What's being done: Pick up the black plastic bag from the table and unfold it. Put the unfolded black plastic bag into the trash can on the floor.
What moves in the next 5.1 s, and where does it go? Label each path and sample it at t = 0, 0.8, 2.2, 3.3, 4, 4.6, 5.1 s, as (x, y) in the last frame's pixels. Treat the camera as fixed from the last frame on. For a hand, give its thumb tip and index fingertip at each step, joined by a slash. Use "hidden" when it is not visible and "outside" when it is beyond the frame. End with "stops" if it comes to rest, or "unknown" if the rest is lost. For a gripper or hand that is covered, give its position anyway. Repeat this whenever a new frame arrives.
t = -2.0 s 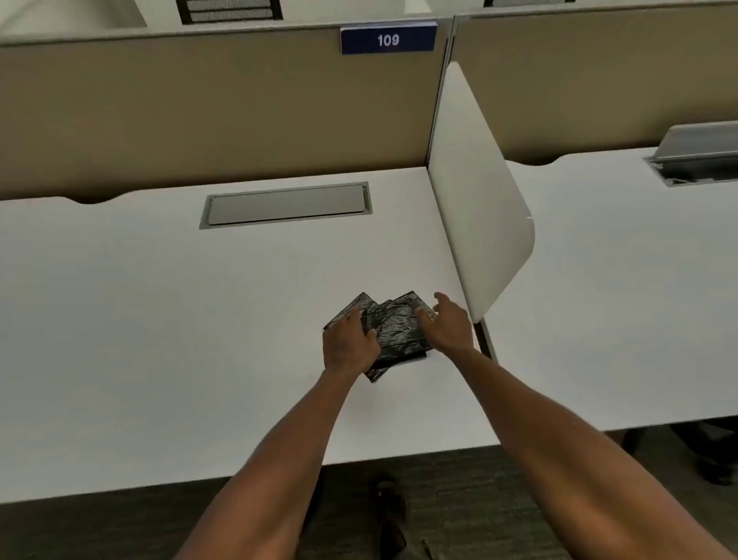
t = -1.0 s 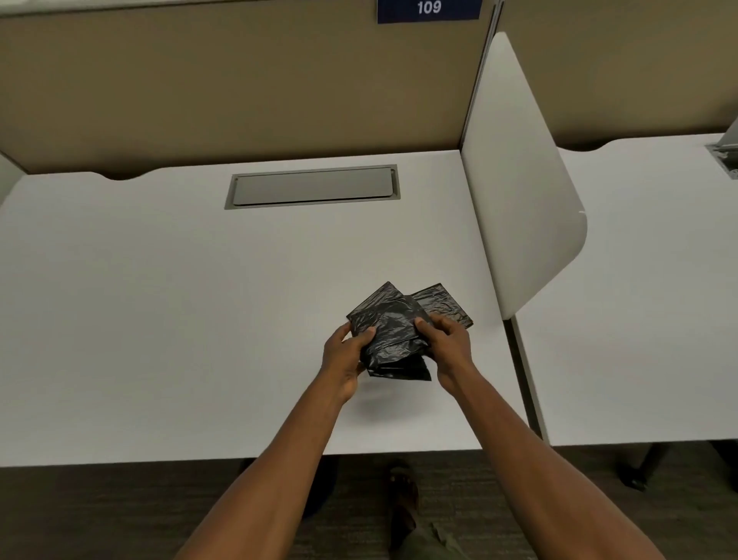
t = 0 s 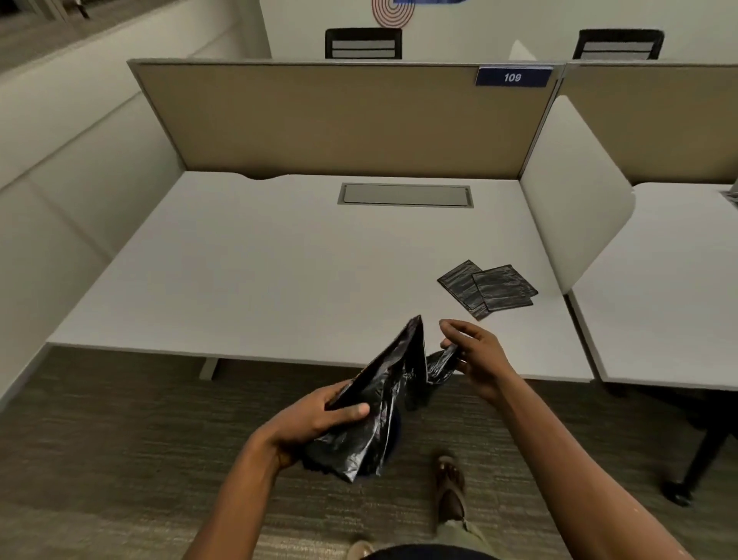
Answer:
black plastic bag: (381, 404) (386, 467) (430, 522) (389, 513) (357, 532) (356, 446) (347, 424)
left hand: (369, 407)/(377, 391) (359, 438)/(389, 458) (400, 512)/(390, 470) (271, 475)/(285, 472) (279, 470)/(280, 464) (291, 440)/(291, 440) (293, 416)/(292, 415)
right hand: (440, 328)/(438, 327) (436, 413)/(434, 387) (438, 468)/(436, 477) (432, 452)/(420, 457) (382, 454)/(370, 460) (383, 386)/(374, 388) (376, 383)/(369, 382)

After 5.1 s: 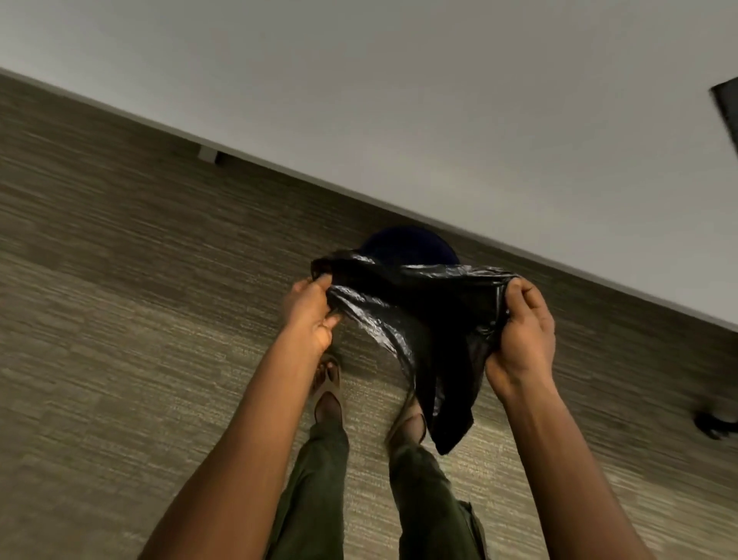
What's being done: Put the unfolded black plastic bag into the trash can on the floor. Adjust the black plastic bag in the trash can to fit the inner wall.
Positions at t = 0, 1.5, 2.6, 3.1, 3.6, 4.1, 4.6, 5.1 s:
black plastic bag: (427, 329) (404, 279) (403, 270) (407, 273) (407, 284) stops
left hand: (332, 281)/(329, 277) (352, 255)/(356, 246) (349, 266)/(354, 268) (378, 288)/(377, 271) (363, 346)/(368, 340) (362, 358)/(369, 341) (373, 367)/(382, 348) (364, 348)/(372, 335)
right hand: (506, 284)/(496, 282) (456, 256)/(448, 240) (458, 259)/(451, 255) (457, 281)/(455, 263) (464, 329)/(459, 321) (453, 331)/(449, 317) (429, 337)/(433, 339) (450, 333)/(447, 328)

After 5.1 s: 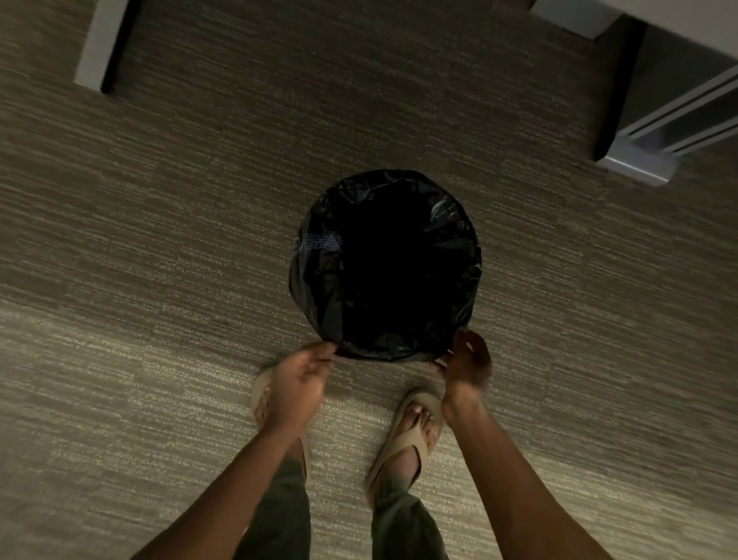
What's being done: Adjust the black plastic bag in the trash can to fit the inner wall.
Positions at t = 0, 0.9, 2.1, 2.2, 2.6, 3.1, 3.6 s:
black plastic bag: (386, 266) (385, 263) (380, 265) (380, 265) (387, 264) (297, 217) (194, 154)
round blue trash can: (386, 267) (386, 267) (386, 267) (386, 267) (386, 266) (293, 220) (188, 156)
left hand: (325, 369)/(337, 346) (350, 293)/(321, 248) (358, 313)/(345, 284) (360, 303)/(349, 279) (300, 282)/(280, 271) (200, 243)/(210, 248) (116, 212)/(125, 201)
right hand: (459, 338)/(453, 331) (478, 274)/(472, 268) (432, 264)/(455, 217) (432, 261)/(454, 212) (467, 278)/(478, 269) (392, 208)/(394, 207) (279, 152)/(287, 140)

